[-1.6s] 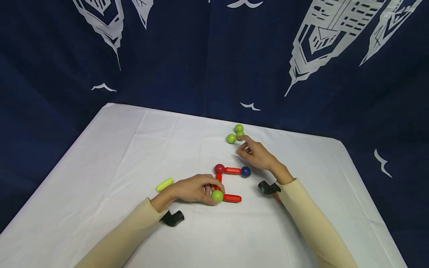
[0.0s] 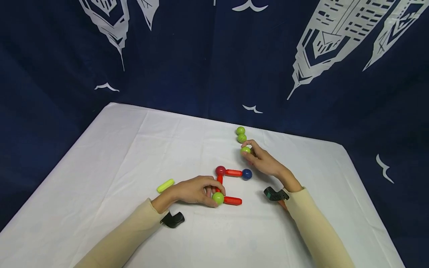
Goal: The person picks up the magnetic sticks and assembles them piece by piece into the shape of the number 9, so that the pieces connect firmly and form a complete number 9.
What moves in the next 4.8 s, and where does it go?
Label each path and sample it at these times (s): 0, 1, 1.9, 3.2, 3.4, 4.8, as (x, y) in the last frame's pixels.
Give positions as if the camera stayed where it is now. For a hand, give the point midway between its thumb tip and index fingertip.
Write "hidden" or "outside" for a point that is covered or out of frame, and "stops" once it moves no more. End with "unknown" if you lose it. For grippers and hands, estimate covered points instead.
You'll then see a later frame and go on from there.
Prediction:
green magnetic ball: (246, 151) (264, 186) (250, 199) stops
yellow-green magnetic stick: hidden hidden (285, 193) (285, 193) (285, 193) (279, 185)
right hand: (247, 150) (267, 187) (252, 201) (264, 196) (270, 194) (281, 186)

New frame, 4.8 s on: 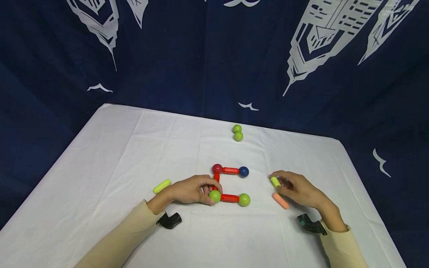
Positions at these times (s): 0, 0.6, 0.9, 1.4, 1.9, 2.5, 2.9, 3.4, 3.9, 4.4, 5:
yellow-green magnetic stick: (276, 182) (261, 180) (254, 181) (249, 183) (246, 184) stops
right hand: (278, 184) (264, 178) (257, 179) (253, 182) (252, 182) (251, 178) (251, 178) (251, 178) (250, 178) (259, 175) (277, 187)

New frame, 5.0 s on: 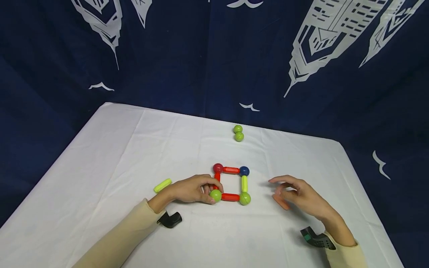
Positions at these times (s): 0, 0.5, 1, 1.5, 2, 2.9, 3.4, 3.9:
green magnetic ball: (245, 199) (245, 199) (245, 199) (245, 199) (245, 196) (244, 187) stops
yellow-green magnetic stick: (245, 184) (245, 184) (245, 184) (245, 184) (244, 181) (242, 174) stops
peach magnetic stick: (281, 202) (280, 200) (282, 203) (278, 201) (264, 206) (248, 201) (246, 200) (244, 200)
red magnetic stick and ball assembly: (218, 177) (218, 177) (218, 177) (218, 177) (218, 176) (216, 169) stops
right hand: (278, 187) (283, 200) (281, 206) (279, 204) (265, 209) (251, 200) (251, 198) (249, 202)

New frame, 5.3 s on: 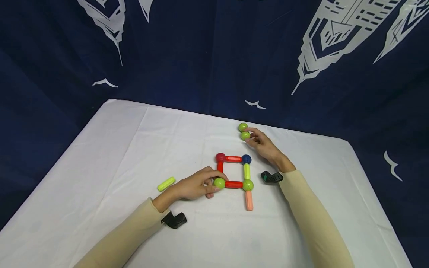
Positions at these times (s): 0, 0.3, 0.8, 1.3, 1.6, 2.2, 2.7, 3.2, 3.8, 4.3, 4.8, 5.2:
green magnetic ball: (245, 136) (249, 139) (263, 156) (255, 211) (251, 221) (250, 218) (252, 218) (249, 216) (259, 216) (252, 215) stops
right hand: (249, 136) (251, 140) (265, 156) (257, 212) (252, 226) (252, 223) (255, 222) (252, 221) (260, 222) (254, 221) stops

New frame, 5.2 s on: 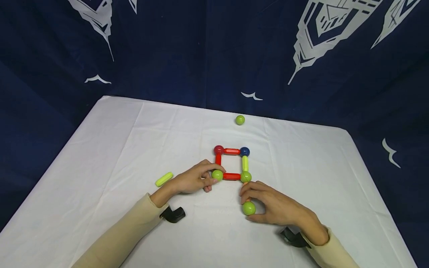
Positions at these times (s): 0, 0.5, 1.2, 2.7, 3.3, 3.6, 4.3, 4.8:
yellow-green magnetic stick: (164, 179) (164, 179) (164, 179) (163, 181) (194, 191) (215, 199) (232, 209) (233, 209)
right hand: (250, 214) (250, 214) (248, 200) (252, 198) (250, 201) (250, 201) (250, 200) (246, 211)

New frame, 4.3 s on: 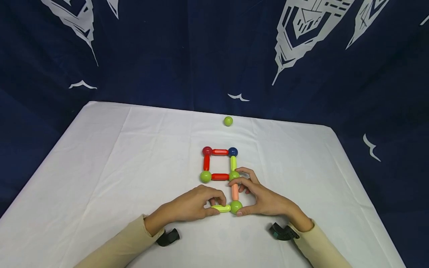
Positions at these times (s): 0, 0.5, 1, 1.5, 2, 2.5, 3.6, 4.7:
green magnetic ball: (228, 121) (228, 121) (228, 121) (228, 121) (228, 121) (228, 121) (225, 126) (201, 208)
left hand: (226, 211) (228, 210) (226, 209) (225, 209) (224, 197) (224, 134) (231, 126) (207, 209)
right hand: (237, 199) (234, 210) (232, 203) (232, 206) (236, 210) (234, 211) (234, 210) (231, 209)

